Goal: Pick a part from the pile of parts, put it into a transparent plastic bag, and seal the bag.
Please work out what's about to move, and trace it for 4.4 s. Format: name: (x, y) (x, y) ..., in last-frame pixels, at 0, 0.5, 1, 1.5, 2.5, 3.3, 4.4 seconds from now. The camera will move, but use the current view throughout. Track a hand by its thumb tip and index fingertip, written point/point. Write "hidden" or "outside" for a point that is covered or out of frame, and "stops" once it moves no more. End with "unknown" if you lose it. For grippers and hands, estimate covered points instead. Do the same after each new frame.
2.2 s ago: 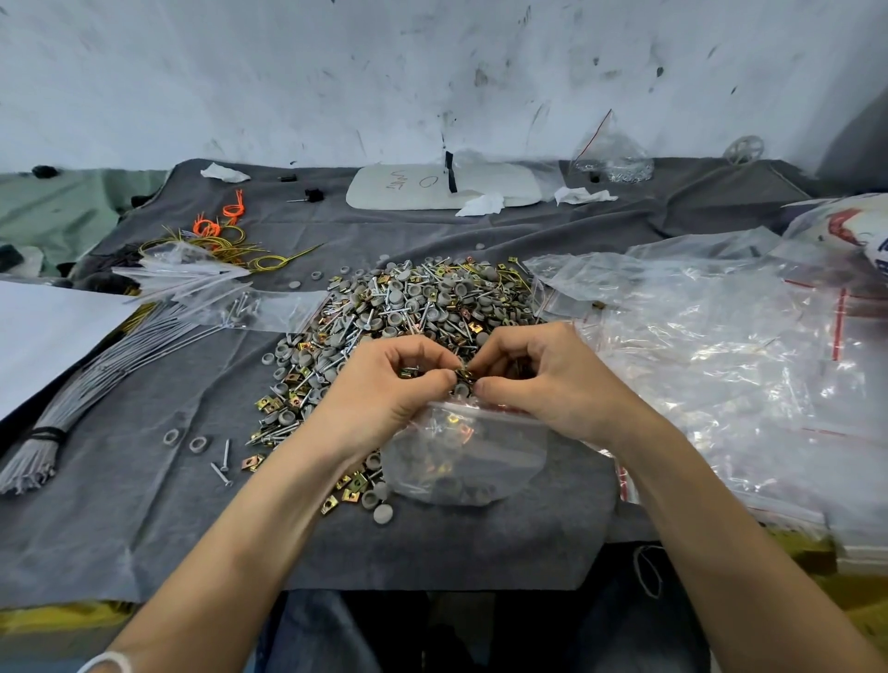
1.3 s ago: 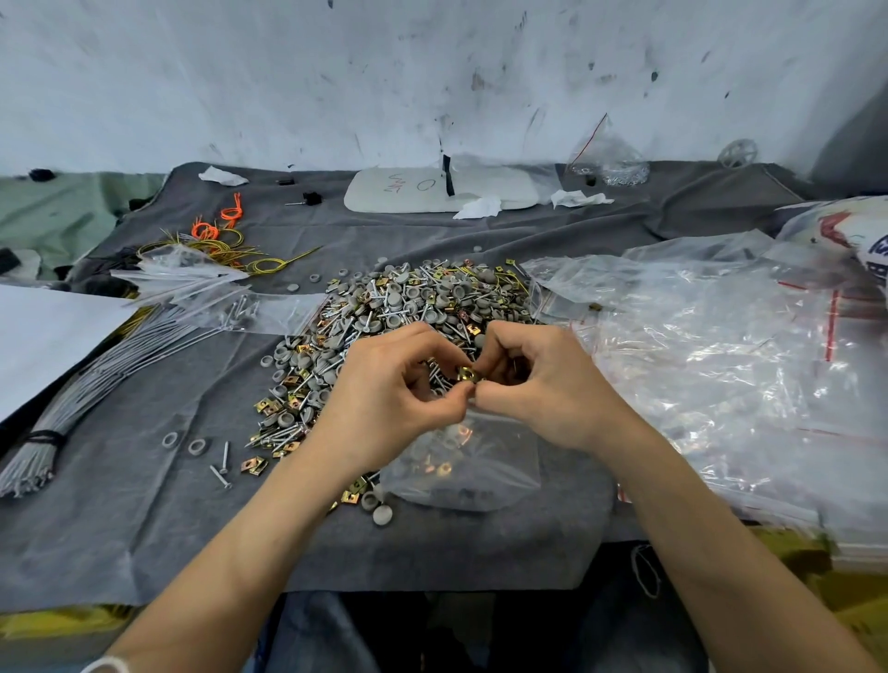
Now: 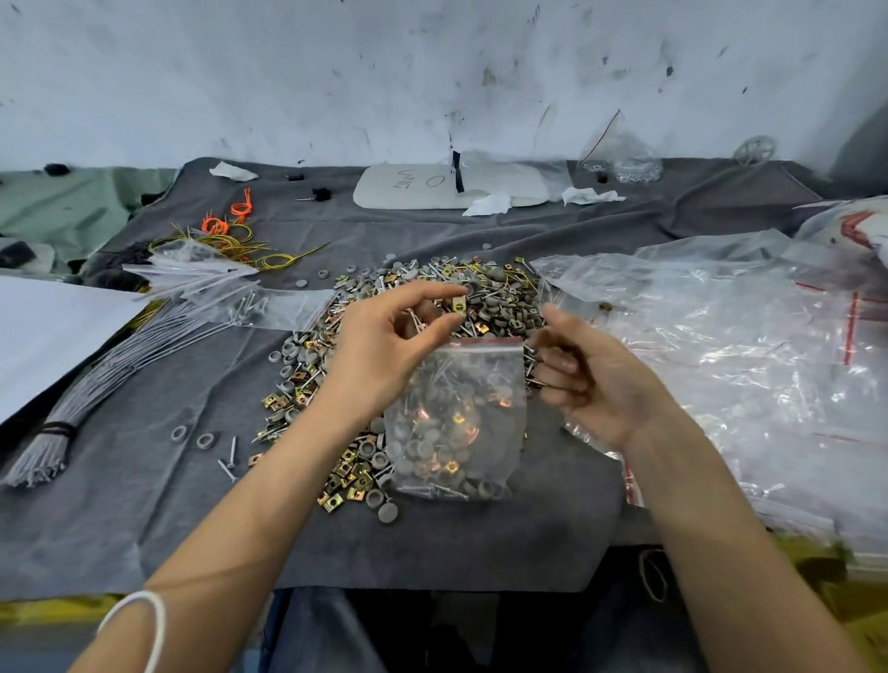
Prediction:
clear zip bag with red strip: (457, 419) (471, 428) (475, 434) (495, 433) (510, 430) (495, 429) (419, 389)
small brass square clip: (458, 304) (473, 323) hidden hidden hidden hidden hidden
left hand: (459, 317)/(467, 290) (489, 338)/(497, 305) (467, 366)/(499, 332) (468, 390)/(467, 379) (493, 419)/(504, 417) (480, 412)/(490, 409) (404, 346)/(409, 346)
right hand: (537, 307)/(522, 345) (482, 324)/(472, 344) (537, 338)/(523, 366) (578, 292)/(559, 308) (539, 319)/(516, 355) (503, 349)/(479, 345) (462, 438)/(458, 433)

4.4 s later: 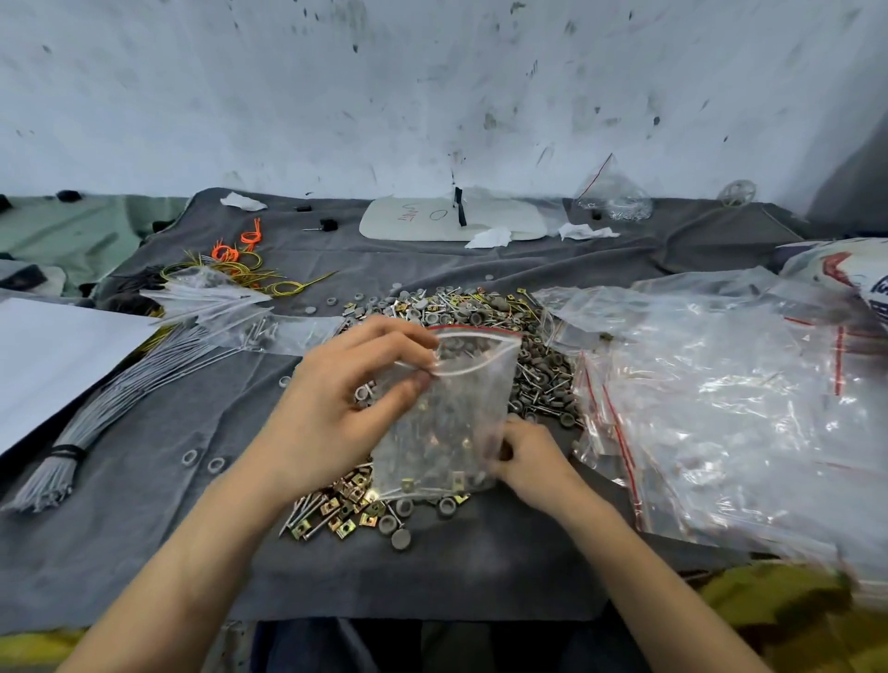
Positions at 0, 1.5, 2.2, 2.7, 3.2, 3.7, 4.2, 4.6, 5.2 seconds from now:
clear zip bag with red strip: (444, 413) (441, 432) (449, 432) (458, 433) (464, 432) stops
left hand: (432, 372)/(433, 372) (424, 396)/(435, 391) (447, 397)/(447, 396) (456, 404)/(456, 404) (456, 400)/(460, 403) (454, 405)/(457, 407) (460, 406)/(460, 406) stops
right hand: (472, 464)/(469, 459) (515, 457)/(502, 440) (499, 342)/(511, 302) (536, 318)/(537, 304) (513, 429)/(509, 419) (511, 422)/(520, 428) (537, 408)/(535, 393) (535, 437)/(527, 429) (539, 300)/(530, 284)

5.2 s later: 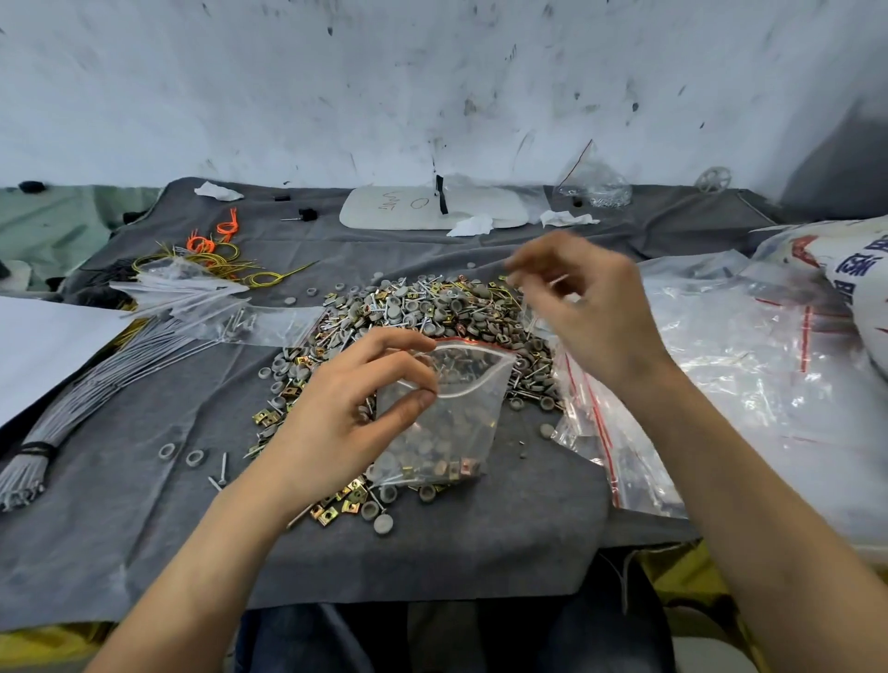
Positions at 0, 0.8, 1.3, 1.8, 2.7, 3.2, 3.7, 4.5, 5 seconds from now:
clear zip bag with red strip: (443, 416) (438, 417) (436, 421) (446, 418) (469, 439) stops
left hand: (436, 394)/(434, 393) (427, 389)/(426, 387) (429, 388)/(422, 384) (391, 367)/(379, 282) (455, 387)/(447, 288) (448, 383)/(442, 386) (465, 391)/(450, 391) (484, 394)/(470, 402) (467, 397)/(454, 404)
right hand: (514, 282)/(504, 266) (515, 309)/(521, 302) (482, 382)/(466, 353) (508, 366)/(503, 320) (453, 390)/(455, 385) (454, 394)/(460, 384) (475, 389)/(475, 385) (495, 398)/(504, 387) (521, 393)/(523, 390)

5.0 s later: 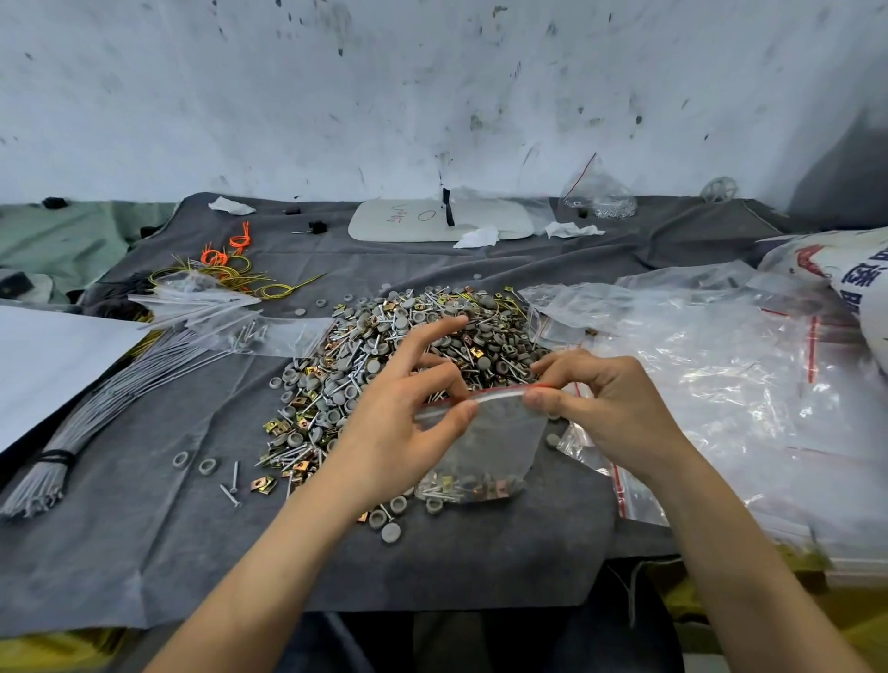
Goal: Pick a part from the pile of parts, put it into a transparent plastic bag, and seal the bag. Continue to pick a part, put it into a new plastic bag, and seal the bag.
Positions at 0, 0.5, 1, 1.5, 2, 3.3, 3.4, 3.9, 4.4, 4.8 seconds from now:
clear zip bag with red strip: (479, 445) (480, 450) (481, 452) (488, 429) (480, 403) (203, 427) stops
clear zip bag with red strip: hidden hidden hidden hidden hidden hidden hidden (697, 388) (526, 418) (503, 437)
left hand: (473, 407)/(461, 414) (508, 403)/(483, 413) (465, 412)/(441, 431) (455, 384)/(418, 416) (440, 443)/(462, 425) (371, 446)/(355, 408) (372, 446)/(355, 407) (352, 429)/(332, 403) (474, 454)/(491, 447) (475, 467)/(487, 470)
right hand: (525, 403)/(528, 400) (505, 402)/(511, 403) (522, 416)/(554, 411) (528, 406)/(524, 388) (503, 418)/(486, 408) (625, 413)/(623, 418) (629, 416)/(623, 427) (664, 340)/(662, 341) (493, 414)/(496, 421) (479, 454)/(481, 449)

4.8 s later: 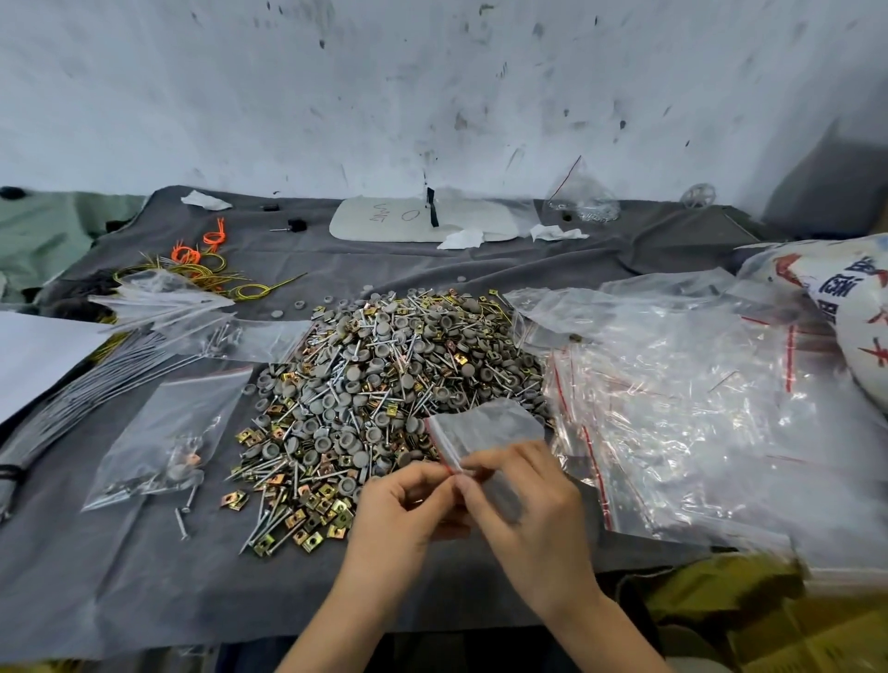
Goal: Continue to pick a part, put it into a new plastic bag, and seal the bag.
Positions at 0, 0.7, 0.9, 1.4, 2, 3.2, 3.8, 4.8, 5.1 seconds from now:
clear zip bag with red strip: (488, 451) (478, 472) (476, 482) (475, 465) (493, 446) (452, 568) (428, 556) (448, 547) (458, 565)
silver screw: hidden hidden hidden hidden hidden hidden hidden (437, 460) (454, 488)
left hand: (458, 482)/(471, 485) (462, 497)/(444, 512) (459, 491)/(445, 508) (447, 491)/(449, 511) (454, 514)/(468, 441) (359, 477)/(360, 509) (375, 478)/(382, 500) (427, 477)/(436, 485) (427, 474)/(428, 489)
right hand: (463, 470)/(465, 465) (451, 512)/(450, 516) (456, 506)/(460, 515) (478, 484)/(488, 497) (440, 502)/(459, 476) (431, 375)/(427, 361) (431, 386)/(428, 379) (441, 461)/(437, 452) (445, 459)/(442, 456)

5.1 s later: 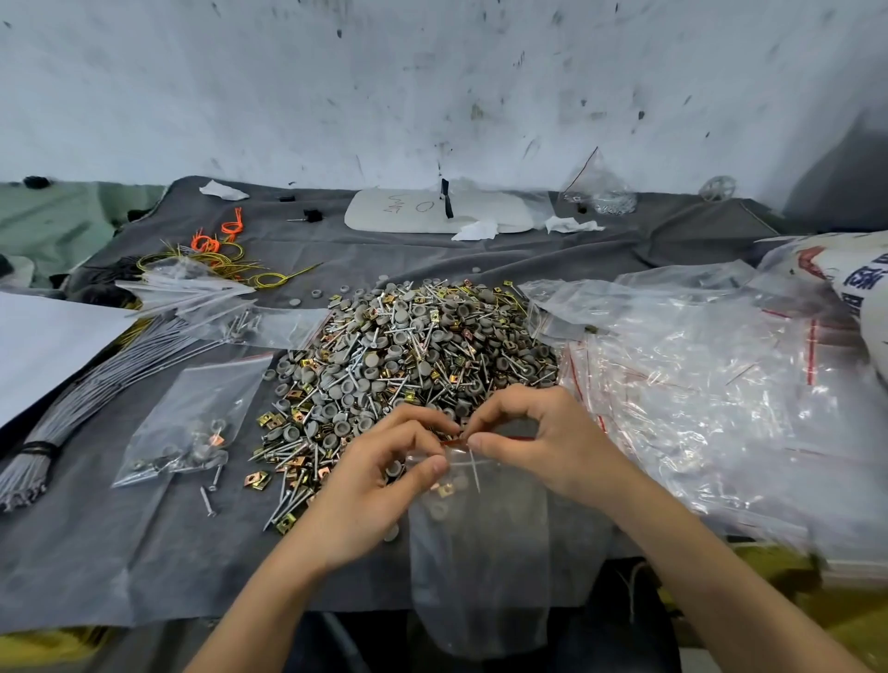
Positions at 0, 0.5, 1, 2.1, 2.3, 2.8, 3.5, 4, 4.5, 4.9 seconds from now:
clear zip bag with red strip: (479, 544) (465, 505) (464, 502) (454, 499) (454, 503) (448, 498) (444, 505) (430, 494) (446, 499) (441, 494)
silver screw: (475, 470) (508, 577) (507, 576) (495, 575) (494, 579) (490, 578) (481, 583) (472, 572) stops
silver screw: hidden hidden hidden (487, 556) (486, 559) (480, 556) (477, 560) (467, 549) stops
silver screw: hidden hidden hidden hidden hidden (468, 342) (487, 559) (478, 548) (486, 554) (488, 554)
silver screw: hidden hidden hidden hidden hidden hidden hidden hidden (452, 421) (478, 570)
left hand: (449, 456)/(449, 470) (439, 439)/(443, 444) (423, 435)/(433, 444) (408, 444)/(424, 452) (417, 441)/(423, 451) (410, 431)/(421, 437) (407, 439)/(419, 446) (381, 430)/(396, 435) (414, 427)/(429, 435) (408, 428)/(424, 435)
right hand: (465, 442)/(462, 439) (491, 448)/(496, 436) (505, 410)/(503, 389) (487, 398)/(486, 391) (468, 388)/(465, 378) (479, 349)/(475, 339) (466, 381)/(452, 369) (456, 385)/(453, 378) (450, 413)/(424, 395) (472, 360)/(458, 355)

